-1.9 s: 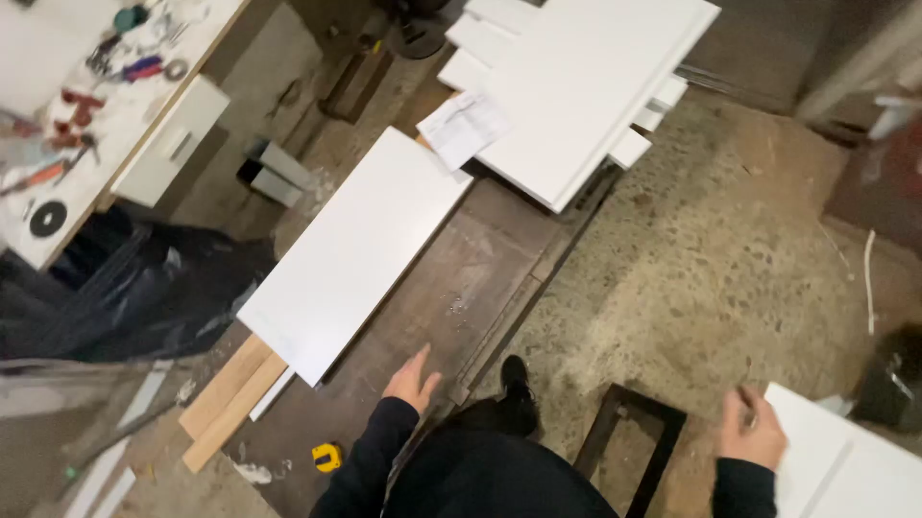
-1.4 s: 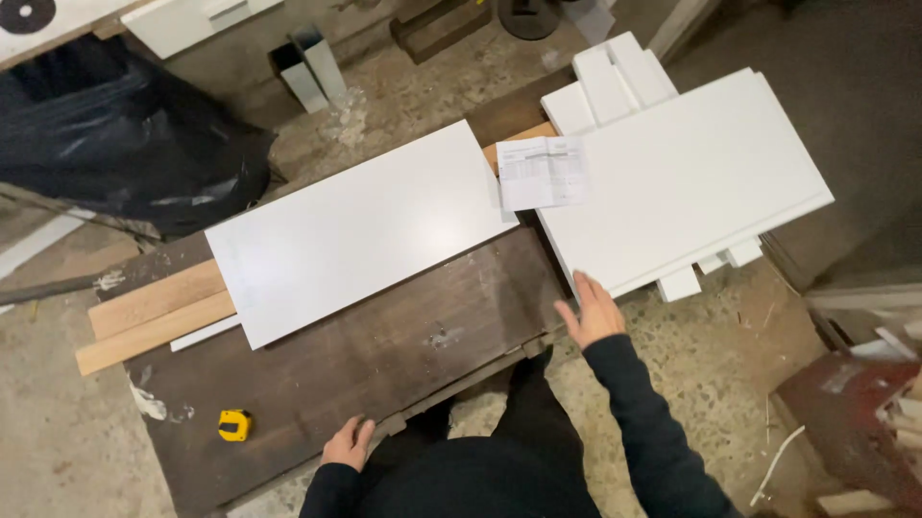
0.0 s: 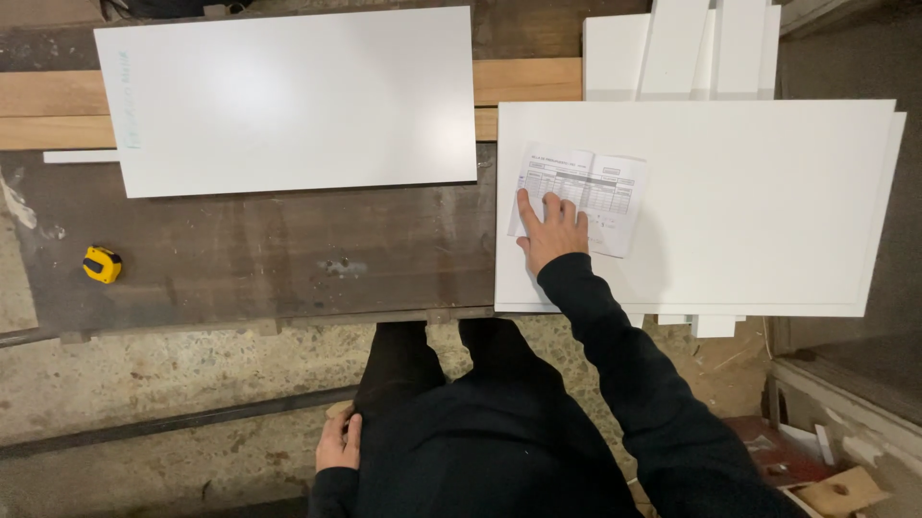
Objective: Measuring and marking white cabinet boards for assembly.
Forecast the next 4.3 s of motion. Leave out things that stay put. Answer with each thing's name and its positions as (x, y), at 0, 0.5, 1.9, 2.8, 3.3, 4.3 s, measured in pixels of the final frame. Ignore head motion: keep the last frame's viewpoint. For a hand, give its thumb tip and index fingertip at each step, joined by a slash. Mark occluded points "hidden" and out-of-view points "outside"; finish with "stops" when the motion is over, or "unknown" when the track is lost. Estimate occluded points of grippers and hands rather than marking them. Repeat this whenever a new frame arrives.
left hand: (356, 413)/(350, 407) (354, 415)/(349, 407) (352, 403)/(343, 396) (350, 404)/(343, 396) (320, 378)/(315, 371) (113, 255)/(50, 235)
right hand: (520, 243)/(522, 194) (522, 243)/(524, 191) (517, 259)/(519, 207) (515, 258)/(517, 206) (510, 262)/(513, 209) (383, 333)/(398, 303)

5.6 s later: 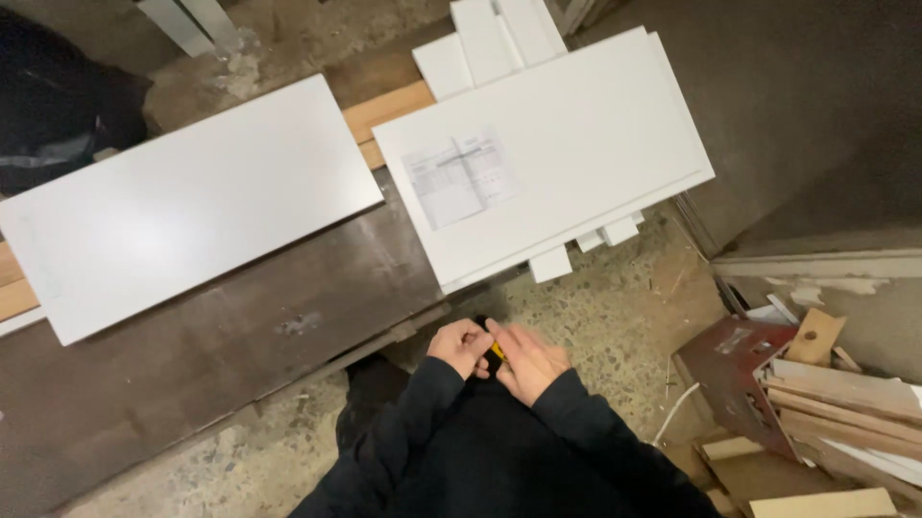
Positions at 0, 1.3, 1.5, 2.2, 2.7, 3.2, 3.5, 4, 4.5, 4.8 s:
yellow tape measure: (494, 350) (662, 285) (660, 284) (658, 282) (661, 278) stops
left hand: (488, 335)/(485, 342) (566, 225)/(580, 166) (561, 226)/(578, 167) (564, 226)/(581, 165) (568, 218)/(582, 161) (575, 78)/(577, 39) (577, 80)/(581, 42) stops
right hand: (504, 365)/(493, 319) (657, 274)/(654, 281) (658, 274)/(657, 280) (659, 266)/(663, 272) (663, 263)/(668, 267) (670, 259)/(676, 265) stops

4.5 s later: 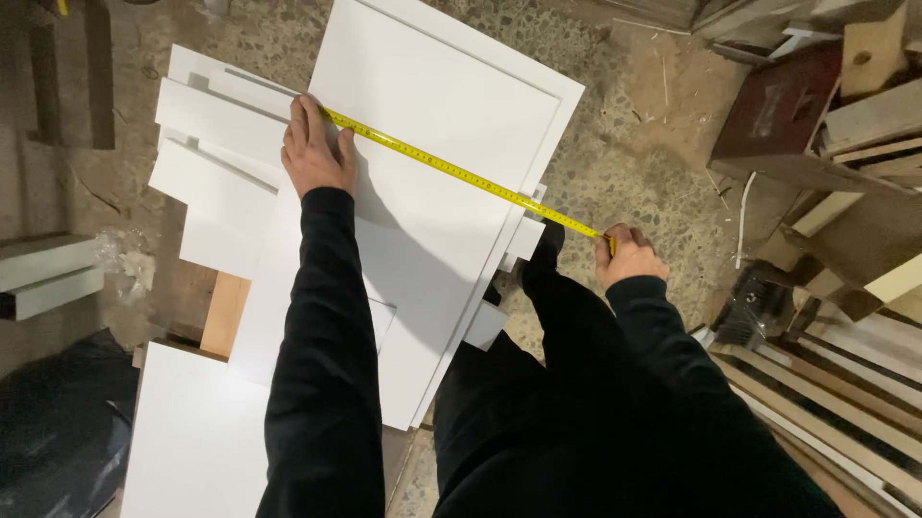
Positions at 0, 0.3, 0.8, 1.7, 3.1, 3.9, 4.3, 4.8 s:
yellow tape measure: (612, 243) (612, 245) (614, 246) (612, 246) (638, 228) (647, 217) (651, 214) (654, 213)
left hand: (347, 135)/(302, 96) (348, 136)/(303, 97) (351, 133)/(301, 95) (352, 132)/(301, 93) (380, 363)/(334, 362) (372, 356)/(330, 347) (376, 356)/(330, 355) (379, 355)/(333, 357)
right hand: (598, 240)/(610, 240) (598, 241)/(612, 238) (599, 241)/(613, 240) (598, 243)/(613, 239) (620, 229)/(640, 225) (630, 217)/(652, 209) (632, 215)/(655, 205) (635, 215)/(660, 204)

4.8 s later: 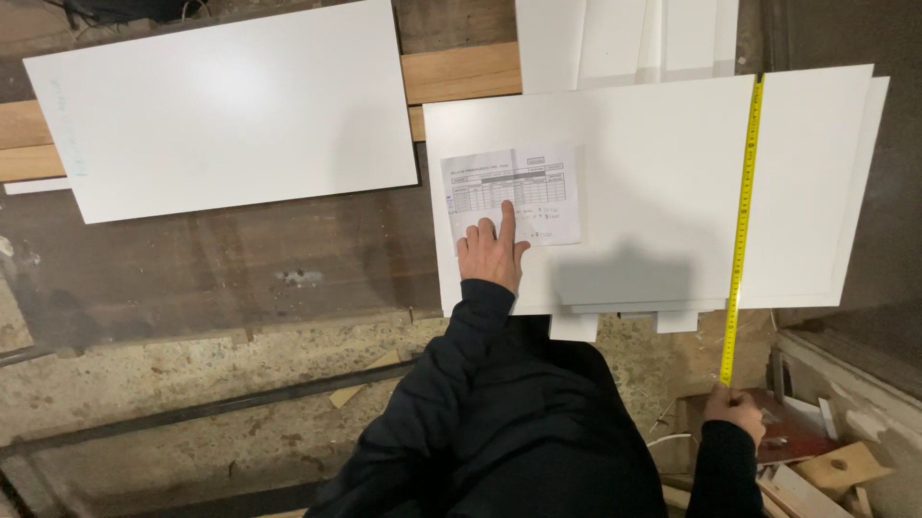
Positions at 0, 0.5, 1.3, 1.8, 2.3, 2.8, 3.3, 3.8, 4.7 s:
yellow tape measure: (725, 397) (722, 396) (715, 358) (714, 364) (714, 373) (712, 378) (702, 380) (695, 375) (693, 378)
left hand: (524, 246)/(505, 203) (522, 246)/(503, 204) (444, 283)/(435, 282) (437, 203)/(426, 205) (429, 117)/(422, 121) (418, 113)/(418, 115) (434, 170)/(424, 162) (458, 209)/(457, 197) (540, 269)/(518, 213)
right hand: (716, 384)/(731, 396) (715, 384)/(728, 397) (726, 336)/(719, 343) (723, 342)/(717, 345) (721, 350)/(715, 356) (722, 352)/(717, 361) (711, 355)/(704, 358) (701, 352)/(694, 356) (696, 356)/(691, 357)

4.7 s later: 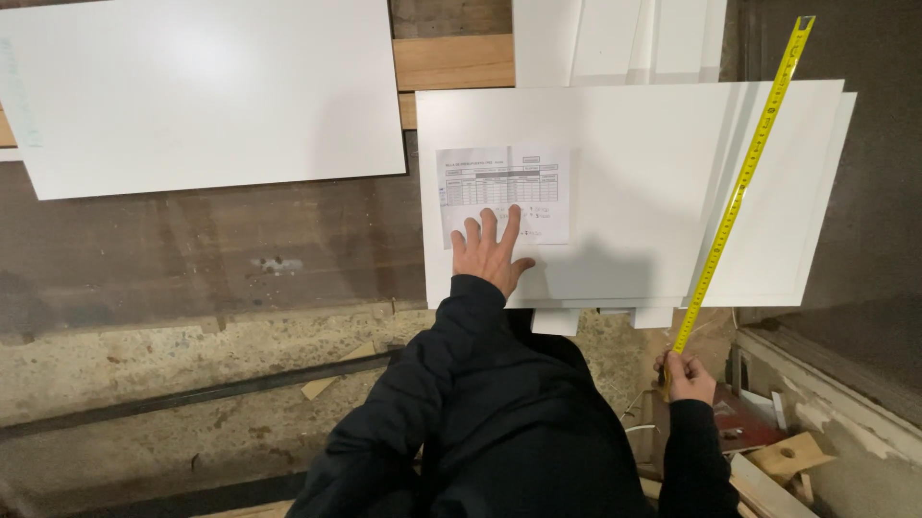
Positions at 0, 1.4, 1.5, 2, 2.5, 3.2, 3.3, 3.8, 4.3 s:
yellow tape measure: (668, 374) (644, 401) (644, 396) (634, 388) (624, 382) (631, 382) (630, 381) (636, 387) (642, 390)
right hand: (672, 353)/(667, 354) (643, 385)/(640, 391) (643, 382)/(638, 387) (631, 378)/(630, 384) (622, 372)/(624, 379) (627, 370)/(633, 375) (626, 371)/(631, 378) (633, 374)/(637, 380) (638, 375)/(638, 382)

